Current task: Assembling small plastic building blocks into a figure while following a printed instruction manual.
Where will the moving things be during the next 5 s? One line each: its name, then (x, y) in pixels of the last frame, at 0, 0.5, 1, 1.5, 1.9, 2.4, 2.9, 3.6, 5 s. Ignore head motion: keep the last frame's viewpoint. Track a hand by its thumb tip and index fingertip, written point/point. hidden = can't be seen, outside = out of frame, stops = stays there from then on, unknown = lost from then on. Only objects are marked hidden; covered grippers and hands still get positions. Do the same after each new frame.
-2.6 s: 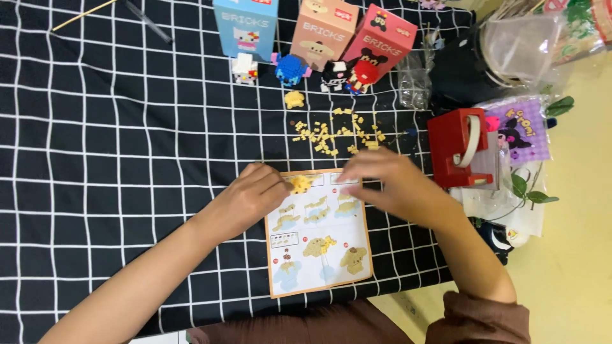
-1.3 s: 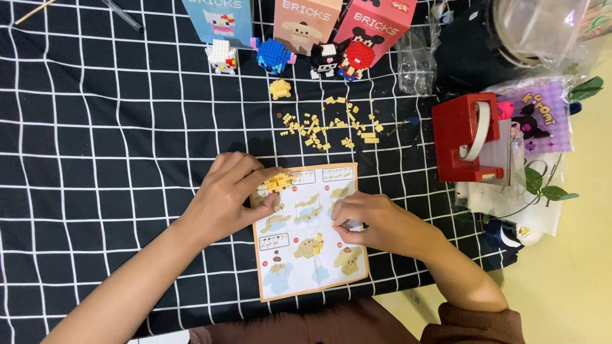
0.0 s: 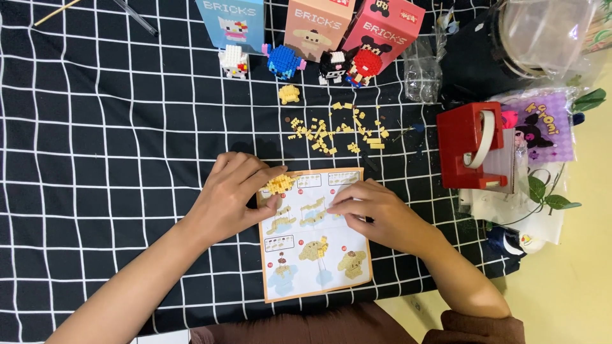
partly built yellow brick figure: (279, 183) (279, 184) (279, 185) (280, 184) (280, 185) (280, 186) (292, 195) (298, 196) (300, 198)
left hand: (280, 195)/(284, 173) (281, 195)/(285, 175) (282, 193)/(285, 175) (283, 193)/(284, 175) (282, 194)/(286, 176) (282, 194)/(285, 178) (290, 204)/(293, 190) (292, 207)/(292, 201) (289, 210)/(298, 207)
right hand: (342, 213)/(329, 216) (344, 221)/(338, 214) (339, 217)/(336, 218) (338, 212)/(337, 212) (333, 220)/(332, 219) (336, 222)/(334, 219) (334, 225)/(326, 222) (320, 224)/(313, 217) (311, 205)/(310, 204)

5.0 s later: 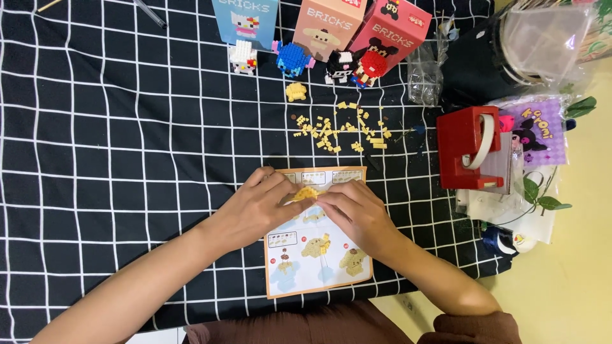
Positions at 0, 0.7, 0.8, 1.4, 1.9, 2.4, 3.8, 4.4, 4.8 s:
partly built yellow brick figure: (306, 195) (307, 195) (307, 195) (301, 187) (298, 185) (299, 189) (296, 192) (296, 196) (290, 196)
left hand: (293, 207)/(303, 203) (297, 205)/(306, 205) (297, 205)/(305, 205) (287, 200)/(304, 195) (289, 200)/(304, 190) (295, 200)/(298, 182) (291, 203)/(297, 181) (294, 211)/(296, 189) (294, 211)/(294, 188)
right hand: (317, 202)/(316, 201) (320, 213)/(317, 208) (331, 207)/(324, 200) (350, 180)/(343, 180) (356, 148)/(348, 146) (338, 132)/(333, 132) (331, 232)/(331, 249) (311, 219)/(318, 228) (297, 205)/(301, 213)

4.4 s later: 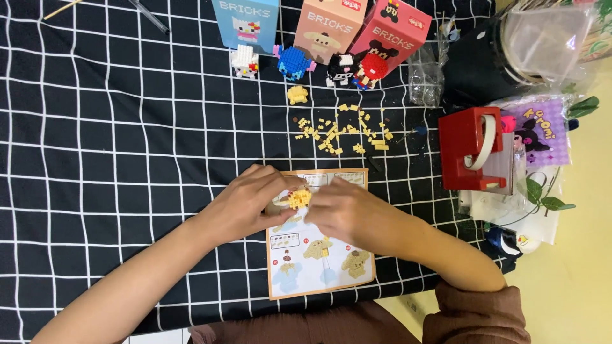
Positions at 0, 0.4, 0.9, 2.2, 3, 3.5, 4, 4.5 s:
partly built yellow brick figure: (299, 198) (293, 199) (292, 197) (300, 203) (303, 205) stops
left hand: (297, 213)/(299, 192) (297, 213)/(297, 190) (295, 213)/(293, 204) (286, 219)/(303, 202) (294, 231)/(296, 206) (298, 223)/(301, 215) (299, 219)/(299, 216) (298, 219)/(296, 218)
right hand: (314, 221)/(321, 230) (300, 207)/(304, 215) (301, 206)/(296, 204) (332, 237)/(326, 239) (329, 231)/(324, 228) (323, 222)/(317, 220) (315, 220)/(312, 219) (313, 220)/(311, 219)

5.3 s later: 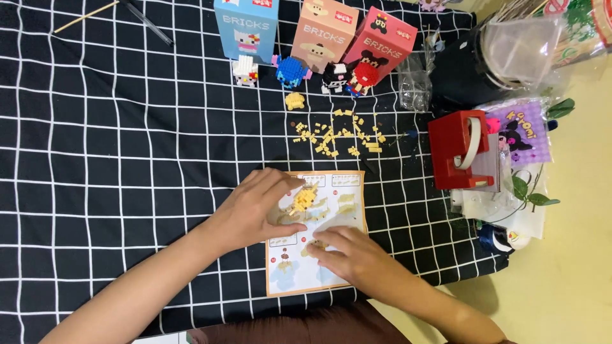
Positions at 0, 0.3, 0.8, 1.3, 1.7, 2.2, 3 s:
partly built yellow brick figure: (304, 199) (304, 189) (304, 180) (291, 185) (287, 186) stops
orange-bordered instruction sheet: (316, 232) (318, 228) (322, 215) (315, 221) (308, 224) stops
left hand: (305, 230)/(302, 185) (297, 203)/(298, 184) (298, 192)/(299, 176) (288, 195)/(289, 180) (285, 196)/(288, 181) (286, 193)/(289, 176) (285, 193)/(288, 175)
right hand: (323, 262)/(309, 248) (351, 261)/(320, 245) (337, 237)/(328, 235) (336, 243)/(326, 241) (335, 204)/(327, 203) (335, 200)/(330, 191) (330, 212)/(323, 204)

